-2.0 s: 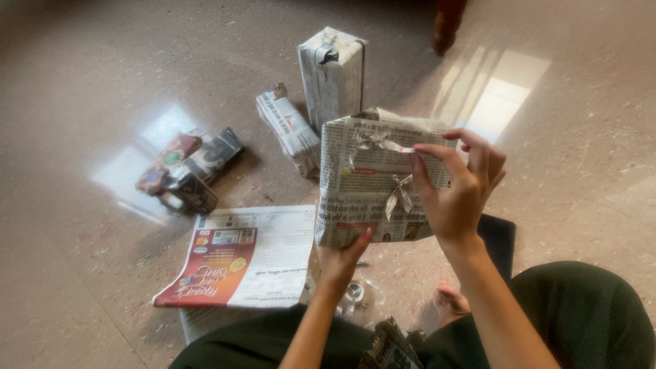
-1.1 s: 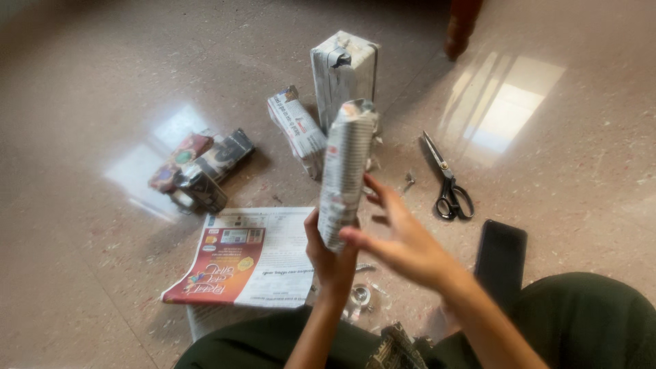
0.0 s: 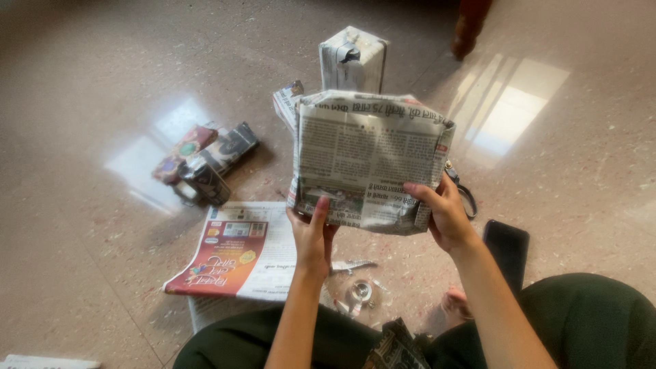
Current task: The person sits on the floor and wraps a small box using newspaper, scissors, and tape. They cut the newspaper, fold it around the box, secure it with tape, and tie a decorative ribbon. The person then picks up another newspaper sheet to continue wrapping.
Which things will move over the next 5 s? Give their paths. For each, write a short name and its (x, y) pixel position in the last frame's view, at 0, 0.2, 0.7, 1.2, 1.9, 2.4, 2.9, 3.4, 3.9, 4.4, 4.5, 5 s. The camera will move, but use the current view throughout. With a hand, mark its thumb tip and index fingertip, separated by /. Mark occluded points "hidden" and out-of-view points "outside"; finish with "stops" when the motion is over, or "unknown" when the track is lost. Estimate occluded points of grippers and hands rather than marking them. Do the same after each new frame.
flat newspaper-wrapped box with bows: (369, 162) (370, 165) (370, 175) (360, 166) (382, 176) (390, 178) (375, 197) (373, 198) (411, 199) (399, 207) (391, 205) (404, 206)
newspaper sheet with red advertisement: (244, 256) (244, 256) (244, 256) (244, 256) (244, 256) (244, 256) (244, 256) (244, 256) (252, 257) (248, 269) (243, 264) (283, 267)
left hand: (323, 203)/(303, 190) (331, 203)/(309, 190) (337, 203)/(312, 196) (352, 213)/(304, 187) (385, 223)/(388, 203) (334, 205)/(317, 193) (325, 210)/(323, 211) (332, 221)/(321, 210) (330, 241)/(322, 230) (300, 277)/(286, 256) (300, 286)/(287, 254) (307, 225)/(302, 213)
right hand: (408, 188)/(408, 171) (408, 190)/(406, 174) (407, 185)/(406, 180) (399, 186)/(427, 172) (411, 175)/(400, 168) (423, 181)/(424, 166) (406, 191)/(404, 185) (409, 191)/(412, 186) (449, 201)/(441, 198) (429, 208)/(449, 189) (419, 212)/(433, 188) (314, 273)/(322, 238)

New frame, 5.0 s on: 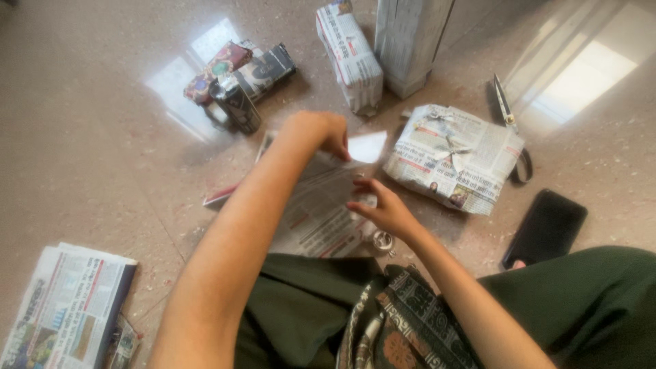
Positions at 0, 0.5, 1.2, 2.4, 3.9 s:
newspaper sheet with red advertisement: (316, 200) (328, 193) (292, 165) (319, 185) (298, 176)
black-handled scissors: (510, 123) (510, 123) (510, 123) (546, 110) (429, 252)
left hand: (346, 161)/(341, 149) (360, 144)/(351, 131) (395, 108)/(397, 105) (273, 186)/(261, 168) (238, 140)/(239, 139)
right hand: (347, 211)/(358, 178) (353, 183)/(376, 151) (358, 223)/(352, 216) (514, 147)/(516, 152) (445, 285)/(427, 303)

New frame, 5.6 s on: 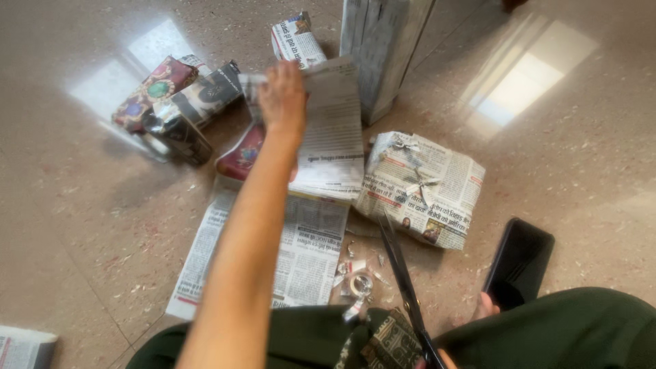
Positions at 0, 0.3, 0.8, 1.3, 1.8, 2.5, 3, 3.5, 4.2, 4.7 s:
newspaper sheet with red advertisement: (297, 195) (284, 199) (281, 204) (281, 200) (283, 206) (238, 192) (232, 196) (238, 198) (250, 197) (252, 196)
black-handled scissors: (410, 299) (383, 301) (364, 294) (361, 297) (360, 292) (346, 296) (340, 285) (343, 281) (347, 273) (359, 267)
left hand: (310, 94)/(298, 66) (341, 224)/(342, 196) (327, 210)/(337, 203) (267, 194)/(213, 182) (230, 198)/(225, 205) (163, 224)/(179, 224) (158, 231)/(175, 232) (168, 235)/(188, 236) (175, 233)/(194, 232) (179, 235)/(202, 240)
right hand: (431, 342)/(413, 357) (401, 337)/(390, 359) (368, 314)/(358, 341) (370, 324)/(363, 354) (371, 319)/(357, 347) (352, 328)/(342, 361) (345, 323)/(334, 351) (347, 322)/(339, 346) (341, 322)/(336, 328) (350, 319)/(345, 322)

